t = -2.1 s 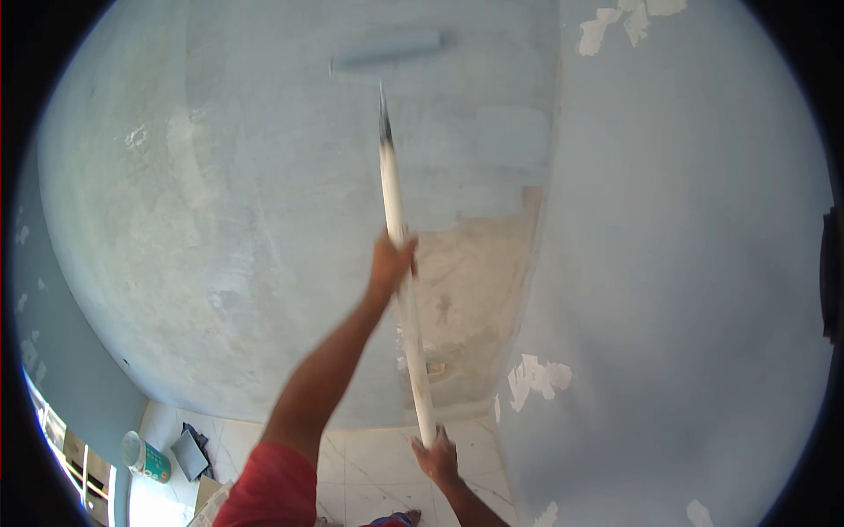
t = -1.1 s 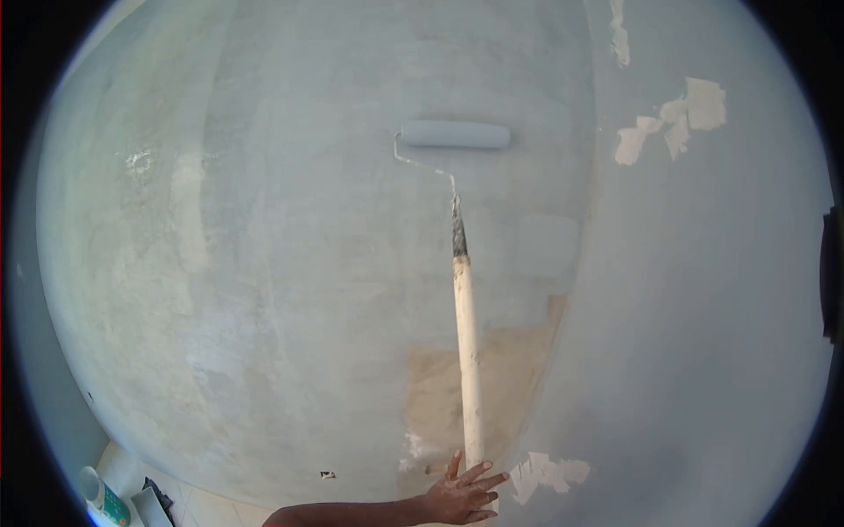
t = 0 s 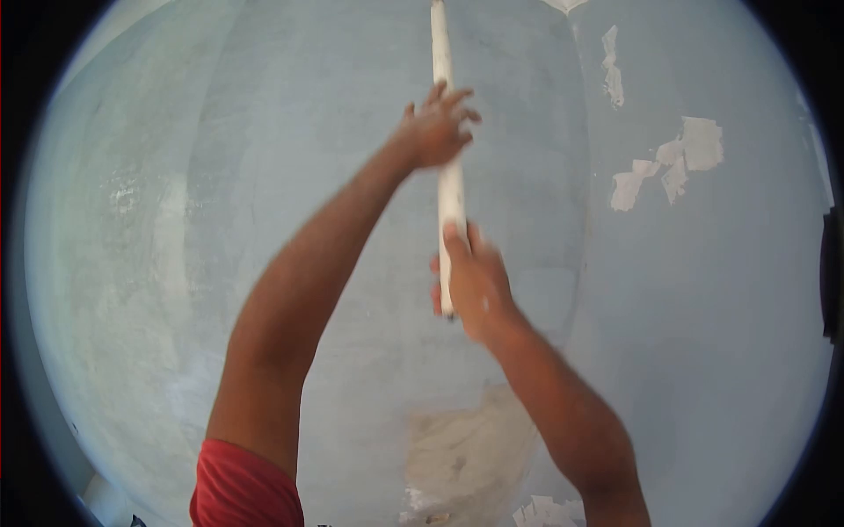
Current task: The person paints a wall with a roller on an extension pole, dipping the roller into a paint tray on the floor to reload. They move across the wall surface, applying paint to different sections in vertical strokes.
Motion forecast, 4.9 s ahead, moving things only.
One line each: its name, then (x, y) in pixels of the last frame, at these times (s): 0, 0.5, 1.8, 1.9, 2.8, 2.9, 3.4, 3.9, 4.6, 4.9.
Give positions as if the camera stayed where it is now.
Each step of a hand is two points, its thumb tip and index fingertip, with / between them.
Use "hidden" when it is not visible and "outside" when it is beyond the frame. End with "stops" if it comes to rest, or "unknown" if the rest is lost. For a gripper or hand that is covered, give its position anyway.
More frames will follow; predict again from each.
paint roller on white extension pole: (444, 86) (437, 56) (441, 488) (449, 457) outside outside (454, 448) outside (504, 379) (506, 445)
left hand: (459, 141)/(472, 124) (460, 112)/(468, 92) outside outside/(466, 518) outside outside (502, 511)/(481, 505) outside (535, 471)/(518, 463) (534, 524)/(522, 519)
right hand: (452, 228)/(439, 242) (449, 187)/(440, 205) outside outside unknown

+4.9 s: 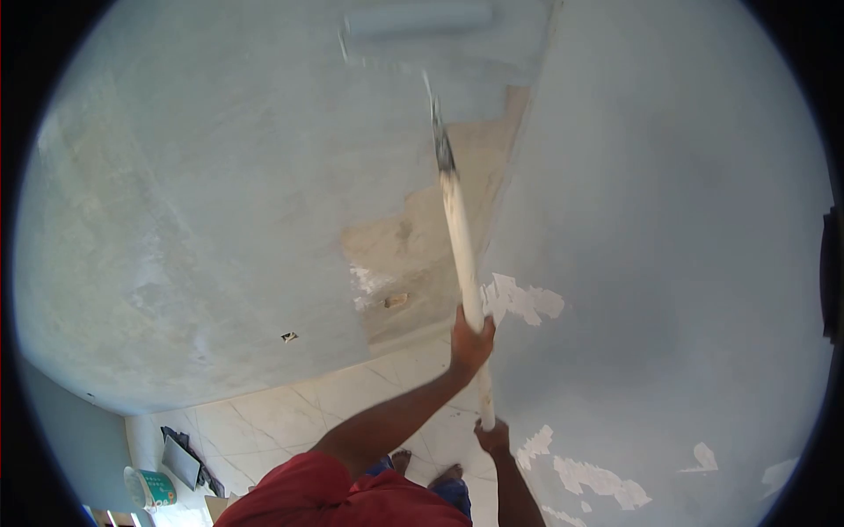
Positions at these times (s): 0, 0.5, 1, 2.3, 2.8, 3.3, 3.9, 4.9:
paint roller on white extension pole: (454, 204) (446, 318) (482, 187) (485, 283) (498, 200) (478, 290) (508, 151) (485, 270)
left hand: (489, 317)/(475, 308) (496, 390)/(484, 387) (536, 283)/(521, 276) (537, 349)/(525, 346) (561, 284)/(545, 275) (527, 350)/(517, 345) (564, 237)/(550, 226) (537, 335)/(526, 329)
right hand: (476, 424)/(480, 423) (486, 485)/(488, 485) (519, 399)/(521, 399) (523, 445)/(525, 445) (530, 409)/(532, 408) (519, 451)/(522, 455) (529, 378)/(533, 381) (522, 446)/(525, 447)

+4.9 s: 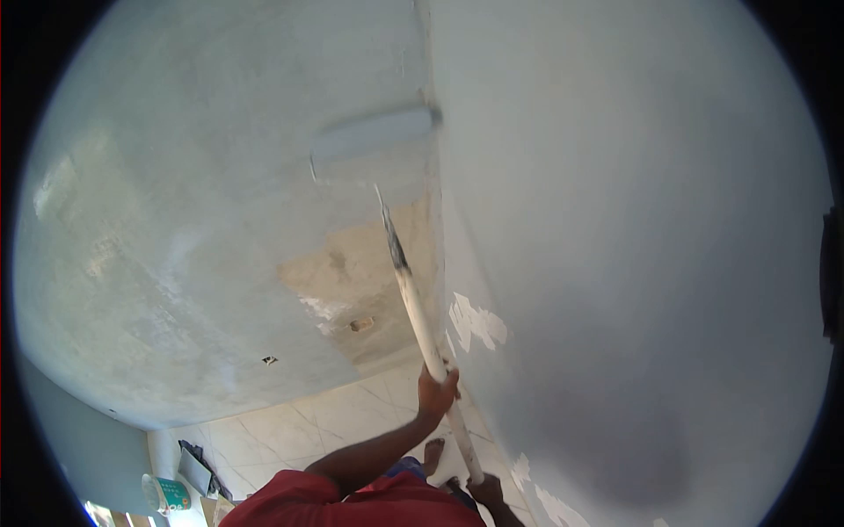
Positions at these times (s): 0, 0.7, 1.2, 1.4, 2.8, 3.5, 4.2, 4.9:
paint roller on white extension pole: (410, 296) (416, 322) (421, 368) (420, 365) (415, 356) (426, 341) (426, 336) (417, 280)
left hand: (456, 371)/(444, 362) (461, 390)/(452, 384) (469, 425)/(474, 433) (473, 437)/(481, 441) (461, 389)/(451, 398) (467, 373)/(459, 380) (468, 369)/(459, 376) (468, 321)/(458, 328)
right hand: (465, 481)/(471, 481) (474, 495)/(479, 493) outside/(514, 521) outside/(501, 526) outside/(498, 526) (494, 513)/(501, 510) (495, 512)/(502, 510) (493, 487)/(501, 483)

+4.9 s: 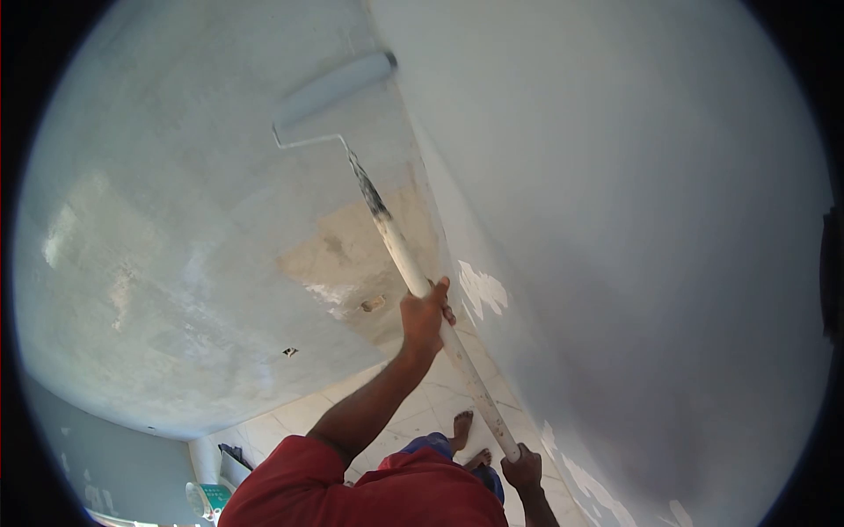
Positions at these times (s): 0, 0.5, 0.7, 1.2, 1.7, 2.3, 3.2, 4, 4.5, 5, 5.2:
paint roller on white extension pole: (398, 248) (391, 228) (385, 227) (424, 319) (406, 264) (422, 307) (396, 234) (379, 202) (317, 57) (329, 113) (310, 52)
left hand: (446, 281)/(438, 289) (439, 262)/(433, 273) (433, 258)/(426, 267) (460, 347)/(454, 351) (448, 299)/(441, 304) (460, 339)/(453, 344) (440, 279)/(430, 282) (420, 239)/(411, 243) (351, 59)/(342, 68) (364, 132)/(355, 139) (344, 62)/(337, 70)
right hand: (505, 458)/(513, 455) (504, 451)/(512, 447) (497, 447)/(505, 444) (509, 491)/(516, 488) (504, 460)/(510, 458) (505, 486)/(512, 483) (488, 447)/(499, 439) (484, 427)/(492, 423) (458, 338)/(467, 330) (448, 377)/(457, 373) (444, 331)/(452, 323)

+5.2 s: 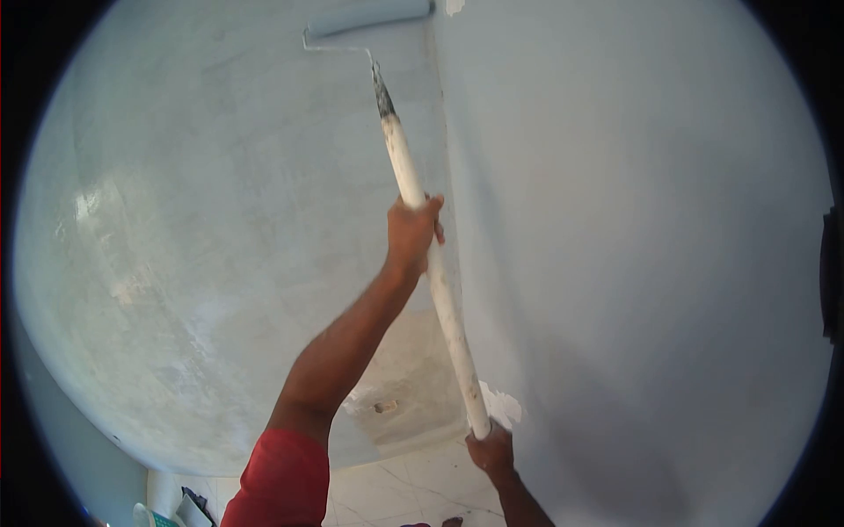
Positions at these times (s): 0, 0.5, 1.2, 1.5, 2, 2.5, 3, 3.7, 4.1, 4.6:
paint roller on white extension pole: (407, 178) (416, 248) (397, 101) (385, 130) (372, 80) (353, 18) (349, 6) outside (343, 37) outside
left hand: (441, 202)/(432, 206) (451, 279)/(441, 281) (411, 63)/(405, 73) (415, 138)/(407, 147) (429, 238)/(427, 195) (398, 126)/(398, 79) (388, 99)/(389, 56) (387, 21)/outside (375, 159)/(376, 114) (365, 30)/outside
right hand: (472, 435)/(479, 429) (472, 471)/(479, 467) (451, 348)/(470, 325) (447, 404)/(462, 376) (424, 336)/(444, 300) (400, 210)/(420, 180) (390, 179)/(412, 152) (379, 78)/(400, 58) (371, 230)/(392, 202) (353, 85)/(376, 63)

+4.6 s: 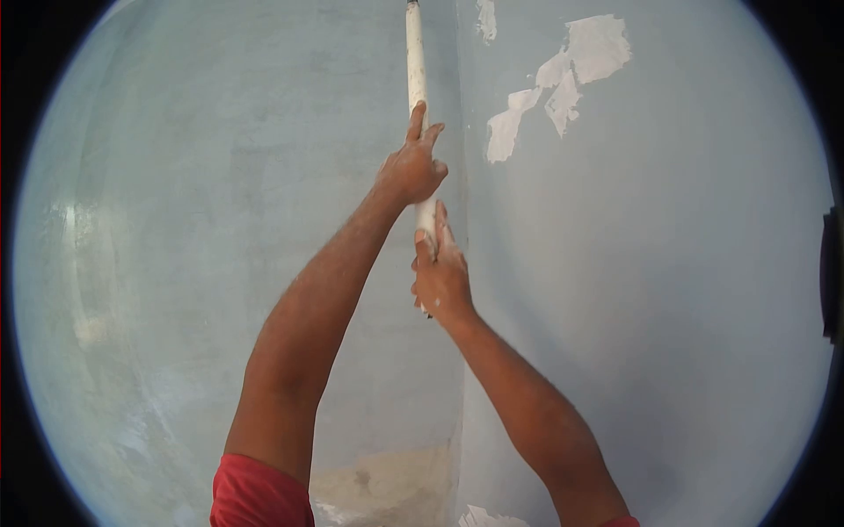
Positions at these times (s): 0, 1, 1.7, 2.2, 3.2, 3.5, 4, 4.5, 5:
paint roller on white extension pole: (417, 82) (424, 284) outside outside outside outside outside (426, 525) outside
left hand: (432, 169)/(435, 128) (452, 462)/(455, 423) outside outside outside outside outside outside outside
right hand: (423, 235)/(441, 211) (447, 517)/(466, 488) unknown

